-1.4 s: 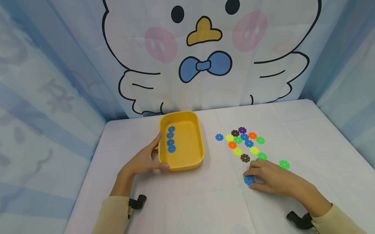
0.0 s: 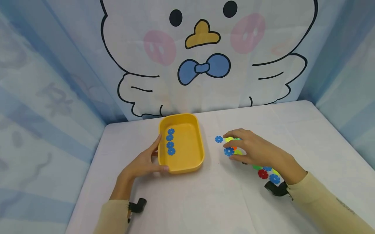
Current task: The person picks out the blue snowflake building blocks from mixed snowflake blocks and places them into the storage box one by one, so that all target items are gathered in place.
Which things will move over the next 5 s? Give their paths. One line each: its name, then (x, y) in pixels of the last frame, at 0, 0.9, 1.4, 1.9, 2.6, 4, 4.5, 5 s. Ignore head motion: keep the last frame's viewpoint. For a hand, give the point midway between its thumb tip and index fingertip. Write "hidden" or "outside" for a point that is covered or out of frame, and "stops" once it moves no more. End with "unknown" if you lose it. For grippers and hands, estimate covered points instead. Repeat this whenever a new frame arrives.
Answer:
blue snowflake block: (229, 151) (210, 140) (197, 141) (190, 141) (178, 143) (172, 156) (171, 161) (171, 163)
right hand: (228, 154) (208, 142) (196, 143) (189, 143) (178, 145) (172, 158) (171, 162) (170, 164)

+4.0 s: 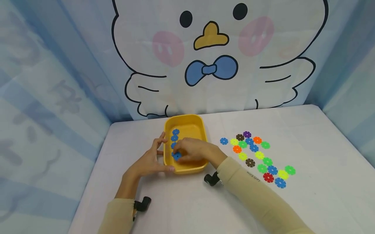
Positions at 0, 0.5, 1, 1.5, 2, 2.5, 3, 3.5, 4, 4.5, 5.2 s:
blue snowflake block: (177, 156) (176, 161) (176, 163) stops
right hand: (177, 158) (176, 163) (175, 165) (179, 159) (197, 155) (228, 153) (246, 154) (264, 155) (269, 159) (277, 161) (295, 154)

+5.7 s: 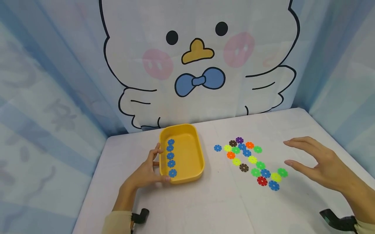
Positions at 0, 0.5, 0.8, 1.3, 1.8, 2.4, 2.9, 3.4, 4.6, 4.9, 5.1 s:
blue snowflake block: (274, 185) (274, 185) (274, 185) (274, 185) (274, 185) (273, 182) (271, 183) (272, 184) (258, 168) (252, 163) (247, 161)
right hand: (283, 154) (281, 162) (281, 165) (273, 175) (270, 185) (270, 184) (269, 185) (269, 186) (258, 170) (253, 166) (248, 164)

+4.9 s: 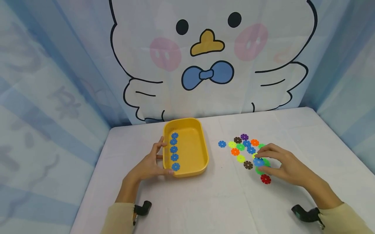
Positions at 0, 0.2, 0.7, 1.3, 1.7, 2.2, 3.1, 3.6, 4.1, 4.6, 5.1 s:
blue snowflake block: (258, 162) (253, 160) (244, 156) (231, 152) (223, 146) (214, 143) (195, 134) (190, 131) (186, 127) (183, 128) (180, 124)
right hand: (257, 164) (253, 162) (243, 159) (231, 153) (223, 149) (214, 146) (194, 136) (189, 132) (185, 129) (183, 129) (179, 126)

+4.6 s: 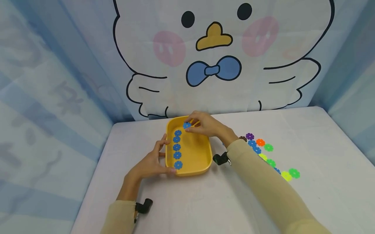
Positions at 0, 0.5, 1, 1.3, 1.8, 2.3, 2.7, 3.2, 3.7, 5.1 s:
blue snowflake block: (187, 125) (184, 122) (183, 129) (184, 130) (186, 133) stops
right hand: (187, 127) (183, 124) (182, 129) (183, 131) (185, 135) (185, 133) (188, 132) (202, 133) (226, 136) (271, 151)

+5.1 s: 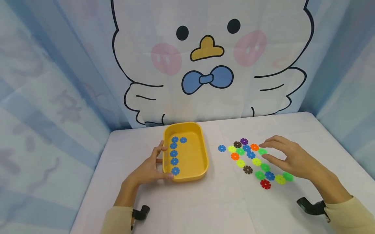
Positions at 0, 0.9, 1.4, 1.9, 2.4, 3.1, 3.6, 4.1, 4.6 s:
right hand: (263, 154) (271, 160) (270, 171) (266, 176) (267, 179) (269, 179) (269, 179) (271, 179) (267, 180)

